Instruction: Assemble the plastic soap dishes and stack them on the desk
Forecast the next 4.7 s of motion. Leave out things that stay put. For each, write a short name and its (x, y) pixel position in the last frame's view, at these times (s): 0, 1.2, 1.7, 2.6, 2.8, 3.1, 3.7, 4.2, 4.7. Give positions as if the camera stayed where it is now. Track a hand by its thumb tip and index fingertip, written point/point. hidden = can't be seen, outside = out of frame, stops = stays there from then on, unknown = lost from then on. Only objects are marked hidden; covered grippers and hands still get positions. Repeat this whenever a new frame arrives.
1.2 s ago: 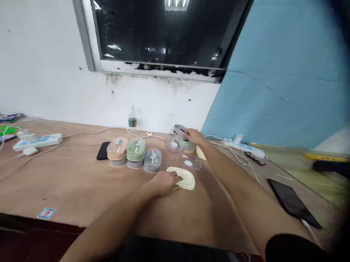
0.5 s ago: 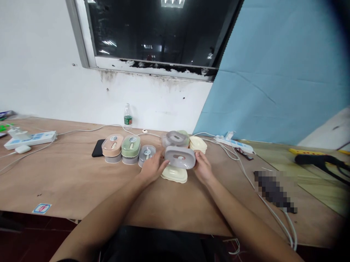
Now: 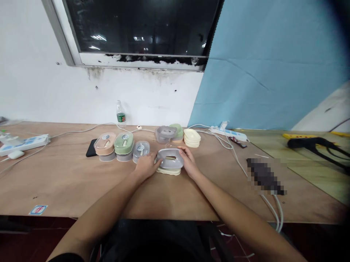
grey slotted soap dish tray: (170, 159) (169, 166) (171, 169) (168, 162) stops
clear lid with sticker: (176, 151) (176, 151) (176, 151) (177, 151) (177, 152) (176, 148) (170, 156) stops
left hand: (161, 160)/(158, 154) (158, 161)/(160, 157) (163, 162)/(163, 156) (165, 165)/(161, 155) (167, 169)/(161, 154) (167, 168)/(158, 148) (166, 168)/(160, 153) (166, 168)/(161, 150) (167, 171)/(160, 155)
right hand: (180, 150)/(178, 148) (179, 165)/(171, 157) (177, 173)/(170, 158) (184, 157)/(181, 150) (185, 158)/(185, 157) (183, 151)/(188, 149) (177, 152)/(174, 152) (175, 154)/(173, 152) (174, 155)/(172, 152)

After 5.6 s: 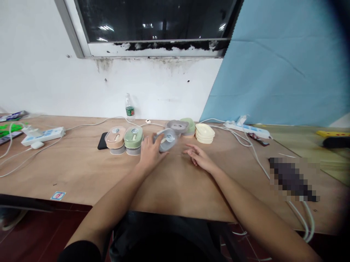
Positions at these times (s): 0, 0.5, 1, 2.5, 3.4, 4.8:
grey slotted soap dish tray: (167, 141) (158, 141) (153, 138) (151, 139) stops
clear lid with sticker: (168, 139) (159, 138) (153, 135) stops
cream soap dish base: (205, 131) (205, 131) (205, 131) (177, 162) (185, 169) hidden
grey slotted soap dish tray: (177, 127) (177, 127) (177, 127) (178, 127) (179, 161) (180, 165)
left hand: (168, 154)/(164, 136) (164, 148)/(156, 137) (159, 143)/(155, 137) (184, 174)/(187, 165) (171, 160)/(172, 151) (169, 160)/(172, 153)
right hand: (188, 152)/(185, 146) (187, 149)/(187, 146) (206, 138)/(207, 133) (185, 134)/(185, 130) (185, 153)/(183, 155) (178, 139)/(176, 137)

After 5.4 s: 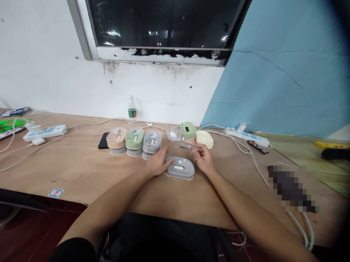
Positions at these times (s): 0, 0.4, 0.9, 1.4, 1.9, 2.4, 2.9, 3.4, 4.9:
grey slotted soap dish tray: (179, 167) (179, 168) (179, 168) (180, 169) (180, 169) (178, 163) (177, 163) (178, 163) (182, 159)
clear lid with sticker: (185, 146) (183, 150) (182, 156) (179, 163) (180, 164) (178, 158) (178, 158) (178, 159) (183, 157)
left hand: (173, 160)/(169, 146) (171, 154)/(169, 147) (174, 159)/(170, 147) (175, 163)/(171, 154) (179, 177)/(175, 155) (179, 172)/(172, 151) (176, 174)/(172, 152) (177, 172)/(173, 152) (176, 171)/(180, 149)
right hand: (192, 151)/(193, 147) (194, 151)/(192, 154) (192, 149)/(196, 164) (187, 155)/(194, 168) (187, 159)/(185, 160) (189, 170)/(182, 152) (190, 170)/(184, 154) (187, 158)/(185, 157) (193, 159)/(188, 154)

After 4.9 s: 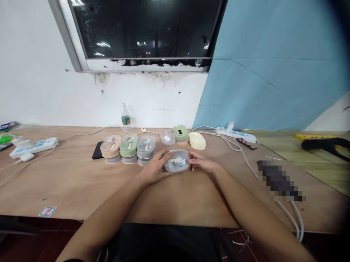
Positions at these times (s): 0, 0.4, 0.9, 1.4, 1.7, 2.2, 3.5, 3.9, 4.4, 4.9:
grey slotted soap dish tray: (177, 162) (123, 127) (109, 138) stops
clear lid with sticker: (178, 160) (124, 123) (109, 135) stops
cream soap dish base: (197, 140) (197, 140) (197, 140) (197, 140) (197, 140) (197, 140) (203, 136) (177, 146) (174, 166) (173, 167)
left hand: (172, 174)/(174, 153) (132, 137)/(114, 125) (114, 141)/(98, 136) (108, 135)/(95, 134) (139, 146)/(137, 141) (179, 179)/(179, 172) (174, 175)/(174, 168) (175, 169)/(174, 154) (174, 176)/(175, 166) (174, 177)/(174, 170)
right hand: (188, 161)/(182, 156) (184, 155)/(181, 153) (183, 156)/(180, 153) (182, 156)/(180, 153) (178, 153)/(178, 149) (171, 148)/(170, 142) (199, 142)/(203, 141) (184, 158)/(187, 154) (179, 159)/(178, 155) (172, 149)/(171, 143)

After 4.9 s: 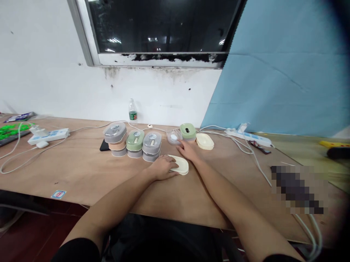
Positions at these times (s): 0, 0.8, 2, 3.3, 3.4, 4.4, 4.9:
green slotted soap dish tray: (188, 130) (188, 130) (188, 130) (197, 136) (196, 139) (180, 165) (181, 166)
clear lid with sticker: (174, 137) (180, 146) stops
left hand: (179, 174)/(179, 167) (175, 160)/(171, 144) (177, 171)/(177, 162) (177, 165)/(177, 155) (176, 162)/(175, 148) (177, 166)/(176, 154) (179, 168)/(176, 156)
right hand: (178, 147)/(177, 140) (191, 148)/(192, 151) (189, 141)/(189, 133) (194, 142)/(199, 135) (194, 148)/(198, 140) (179, 166)/(177, 153) (190, 149)/(188, 145)

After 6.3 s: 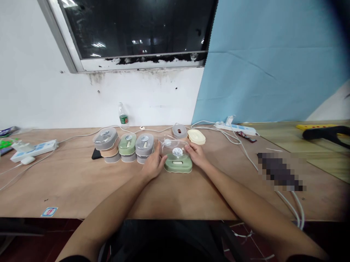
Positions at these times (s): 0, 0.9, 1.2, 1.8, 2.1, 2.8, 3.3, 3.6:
clear lid with sticker: (176, 150) (179, 158) stops
left hand: (166, 156)/(160, 142) (173, 161)/(169, 155) (172, 163)/(167, 152) (171, 166)/(169, 152) (173, 171)/(170, 153) (173, 170)/(168, 151) (176, 175)/(175, 149) (175, 176)/(177, 156)
right hand: (185, 145)/(188, 152) (182, 154)/(190, 159) (183, 157)/(191, 158) (183, 157)/(190, 158) (183, 157)/(189, 157) (183, 156)/(182, 154) (187, 154)/(180, 152) (187, 148)/(179, 149)

